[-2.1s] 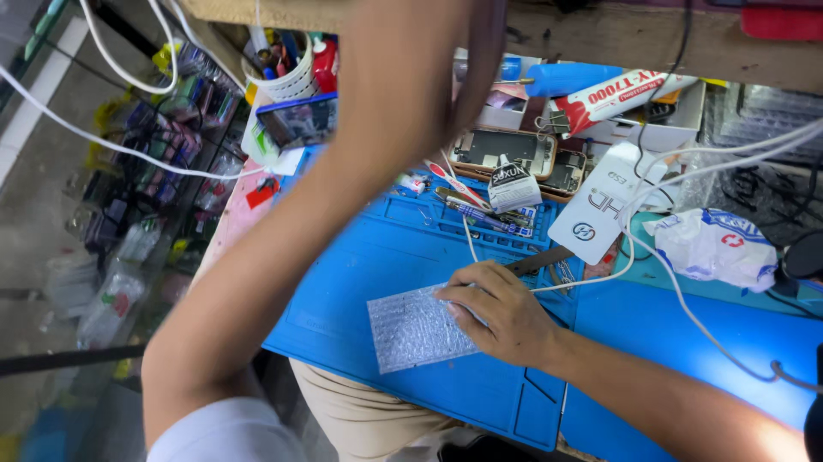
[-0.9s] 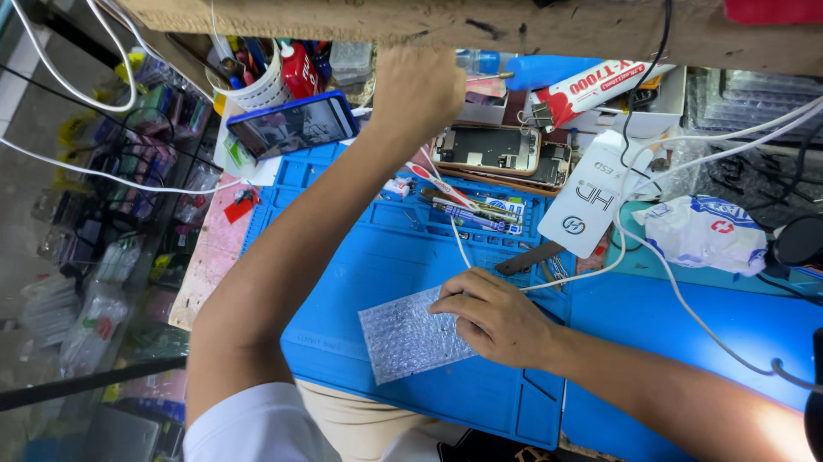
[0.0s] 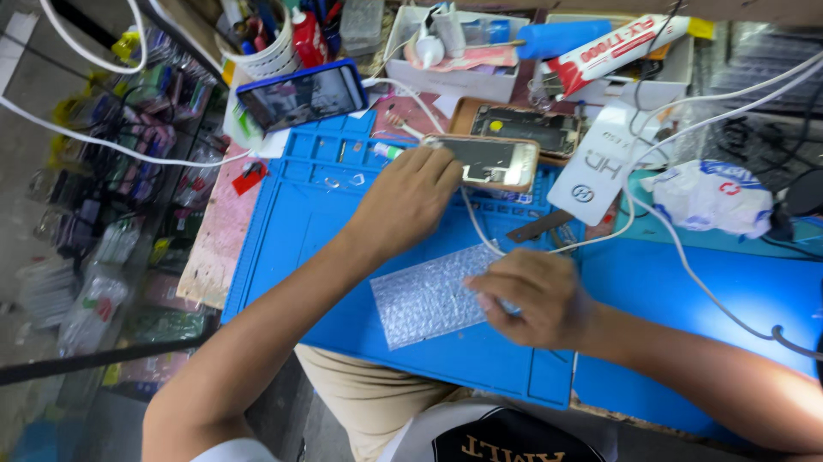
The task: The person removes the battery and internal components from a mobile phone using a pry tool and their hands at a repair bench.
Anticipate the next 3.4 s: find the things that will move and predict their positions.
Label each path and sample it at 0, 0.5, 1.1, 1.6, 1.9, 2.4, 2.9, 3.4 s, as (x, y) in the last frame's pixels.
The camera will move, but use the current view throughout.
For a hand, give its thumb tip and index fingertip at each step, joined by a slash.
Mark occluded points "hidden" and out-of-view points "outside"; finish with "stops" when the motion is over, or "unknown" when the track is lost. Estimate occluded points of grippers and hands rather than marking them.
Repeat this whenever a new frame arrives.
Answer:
phone screen assembly in tan rim: (482, 162) (316, 227) (314, 234) stops
opened phone body: (527, 130) (529, 121) (532, 122) (536, 125) (538, 129) (544, 133) (470, 304) (458, 299)
black phone battery with yellow sticker: (523, 133) (525, 124) (528, 125) (531, 130) (534, 133) (539, 136) (466, 309) (456, 304)
bubble wrap pouch: (435, 296) (435, 296) (435, 296) (435, 296) (435, 296) (448, 303) (448, 279) (461, 296)
brown phone case: (512, 126) (512, 126) (512, 126) (512, 126) (512, 126) (512, 126) (512, 126) (496, 140)
left hand: (445, 193)/(452, 177) (309, 259)/(307, 248) (478, 175)/(479, 170) (487, 165)/(486, 158) (478, 228)/(482, 185) (423, 345)/(429, 267) (420, 347)/(406, 257) (422, 344)/(402, 261)
right hand: (480, 288)/(472, 275) (553, 164)/(559, 143) (550, 155)/(564, 142) (551, 169)/(578, 120) (549, 177)/(575, 113) (551, 177)/(585, 122) (493, 345)/(488, 266) (547, 193)/(556, 145)

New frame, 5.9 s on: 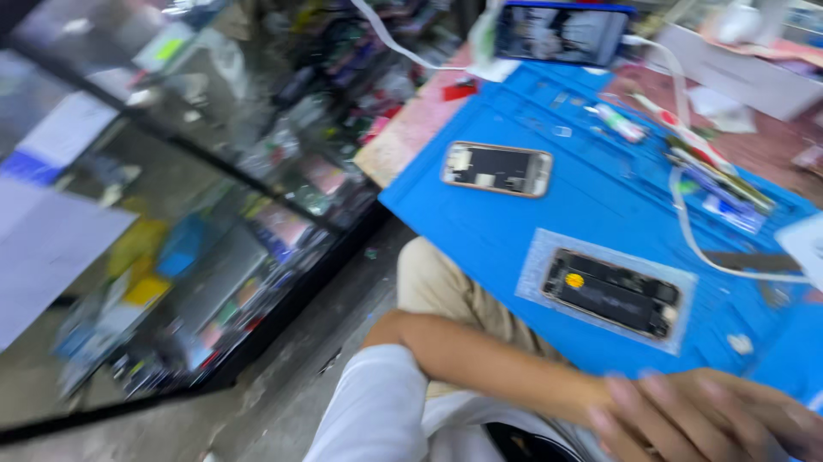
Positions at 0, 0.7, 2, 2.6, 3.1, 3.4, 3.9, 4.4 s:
opened phone body: (612, 294) (612, 294) (634, 302) (631, 303) stops
left hand: (763, 414)/(779, 387) (571, 320)/(590, 269) (586, 310)/(570, 211) (583, 312)/(567, 215) (584, 309)/(570, 216) (586, 310)/(579, 221) stops

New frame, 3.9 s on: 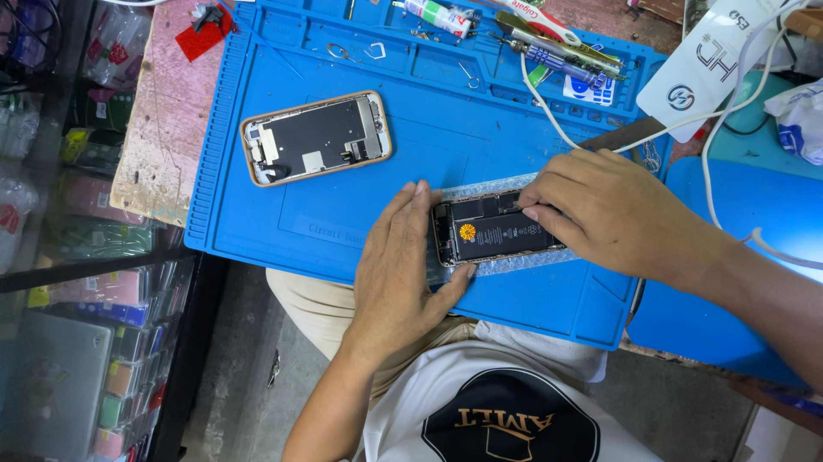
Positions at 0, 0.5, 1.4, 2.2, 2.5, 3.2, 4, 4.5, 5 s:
flat metal pry blade: (620, 137) (620, 137) (620, 137) (620, 137) (620, 137) (620, 137) (604, 138) (609, 146) (577, 179)
left hand: (468, 269)/(418, 182) (470, 269)/(420, 181) (469, 271)/(421, 182) (470, 267)/(424, 178) (470, 271)/(426, 180) (471, 273)/(430, 185) (469, 265)/(424, 178) (462, 266)/(431, 191) (463, 273)/(439, 193)
right hand: (533, 217)/(532, 205) (528, 220)/(531, 209) (529, 220)/(537, 210) (546, 256)/(550, 221) (551, 254)/(550, 237) (650, 85)/(653, 74) (628, 137)/(615, 115) (619, 156)/(615, 135) (617, 142)/(600, 119)

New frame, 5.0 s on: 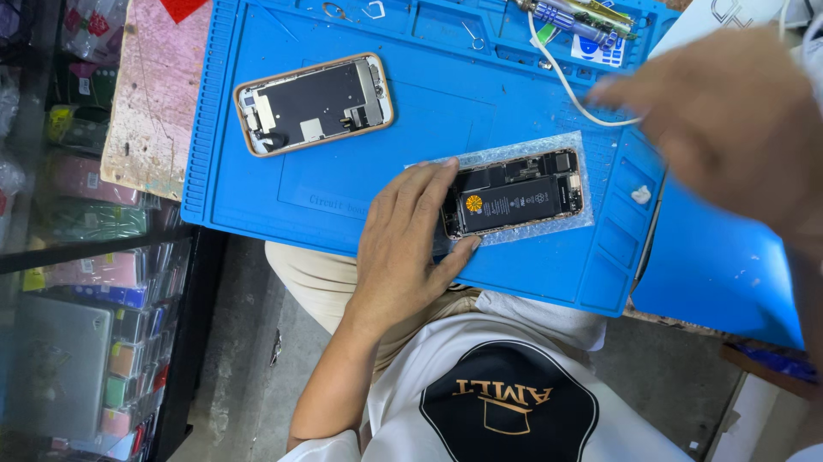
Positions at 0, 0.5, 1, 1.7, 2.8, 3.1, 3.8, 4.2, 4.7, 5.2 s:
opened phone body: (512, 194) (515, 189) (520, 191) (517, 185) (515, 187) (517, 187) (517, 188) (518, 187) (523, 183) (529, 173)
black phone battery with yellow sticker: (508, 204) (508, 204) (508, 204) (508, 204) (508, 204) (508, 204) (508, 204) (508, 204) (520, 192) (533, 178)
flat metal pry blade: (593, 140) (554, 183) (584, 163) (565, 214) (557, 214) (558, 214) (556, 217) (557, 214) (563, 209) (563, 204)
left hand: (474, 244)/(448, 161) (473, 237)/(449, 164) (473, 235)/(448, 171) (474, 233)/(444, 163) (474, 237)/(457, 169) (475, 237)/(461, 173) (475, 237)/(459, 172) (475, 237)/(459, 172) (506, 233)/(496, 169) (507, 208)/(488, 197)
right hand: (641, 98)/(622, 73) (590, 203)/(574, 181) (614, 187)/(612, 170) (592, 243)/(582, 220) (600, 242)/(572, 218) (592, 242)/(573, 222) (555, 260)/(564, 229) (553, 265)/(564, 228) (573, 245)/(569, 219) (568, 243)/(565, 212)

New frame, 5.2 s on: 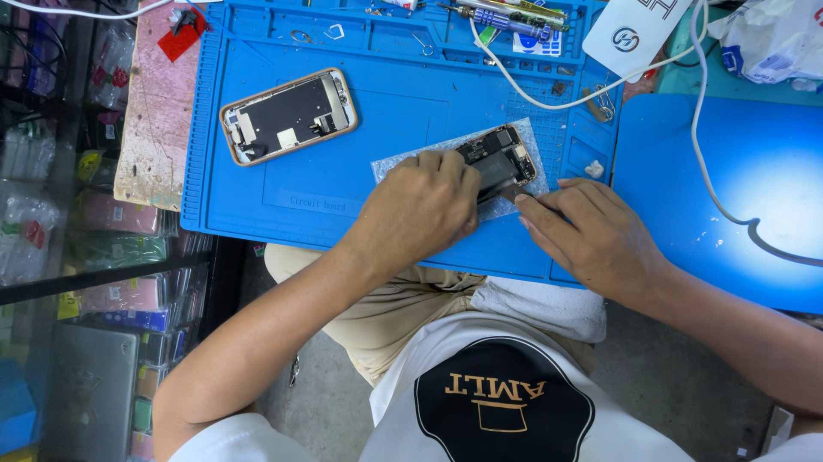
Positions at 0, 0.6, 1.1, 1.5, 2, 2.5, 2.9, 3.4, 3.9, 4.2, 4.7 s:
opened phone body: (481, 167) (478, 168) (474, 166) (479, 172) (473, 173) (463, 171) (461, 168) (463, 169) (459, 174) (461, 173) (473, 159)
black phone battery with yellow sticker: (489, 173) (468, 145) (465, 141) (461, 167) (458, 155) (452, 155) (457, 164) (458, 165) (450, 164) (452, 167) (481, 171)
flat metal pry blade: (514, 193) (516, 186) (517, 183) (540, 174) (575, 162) (616, 147) (613, 145) (608, 145) (612, 153) (615, 151) (607, 144)
left hand: (465, 201)/(445, 192) (448, 156)/(440, 153) (452, 139)/(449, 140) (445, 183)/(451, 162) (436, 174)/(445, 152) (429, 180)/(441, 153) (438, 188)/(443, 164) (442, 190)/(445, 167) (437, 187)/(444, 162) (439, 188)/(443, 162) (479, 201)/(463, 154)
right hand: (526, 229)/(517, 200) (526, 220)/(520, 196) (527, 216)/(522, 193) (562, 205)/(555, 186) (530, 167)/(525, 151) (485, 168)/(483, 149) (485, 170)/(491, 158) (486, 174)/(490, 163) (497, 170)/(462, 163) (494, 181)/(481, 167) (530, 175)/(535, 166)

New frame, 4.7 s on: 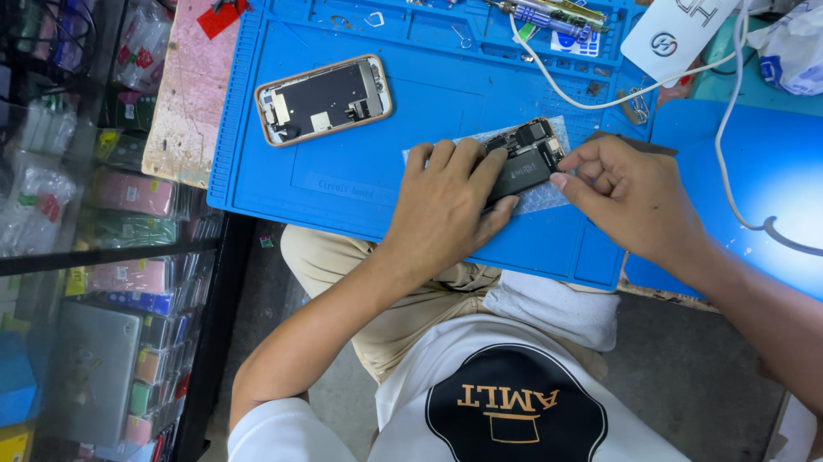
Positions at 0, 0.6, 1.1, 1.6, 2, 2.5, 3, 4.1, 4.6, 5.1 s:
opened phone body: (507, 159) (507, 152) (510, 153) (506, 145) (509, 146) (504, 148) (508, 152) (506, 153) (497, 146) (480, 145)
black phone battery with yellow sticker: (512, 173) (512, 162) (515, 165) (513, 158) (513, 158) (508, 164) (510, 167) (509, 164) (501, 152) hidden
left hand: (509, 202)/(497, 153) (505, 180)/(503, 158) (507, 186)/(508, 163) (504, 182)/(505, 159) (507, 187)/(507, 160) (503, 198)/(501, 174) (498, 203)/(502, 172) (490, 212)/(499, 172) (488, 206)/(482, 171) (495, 199)/(498, 162)
right hand: (560, 181)/(565, 173) (526, 167)/(524, 184) (523, 174)/(522, 190) (521, 171)/(517, 185) (521, 173)/(510, 181) (512, 174)/(512, 188) (516, 175)/(510, 187) (500, 191)/(497, 202) (511, 171)/(505, 182) unknown

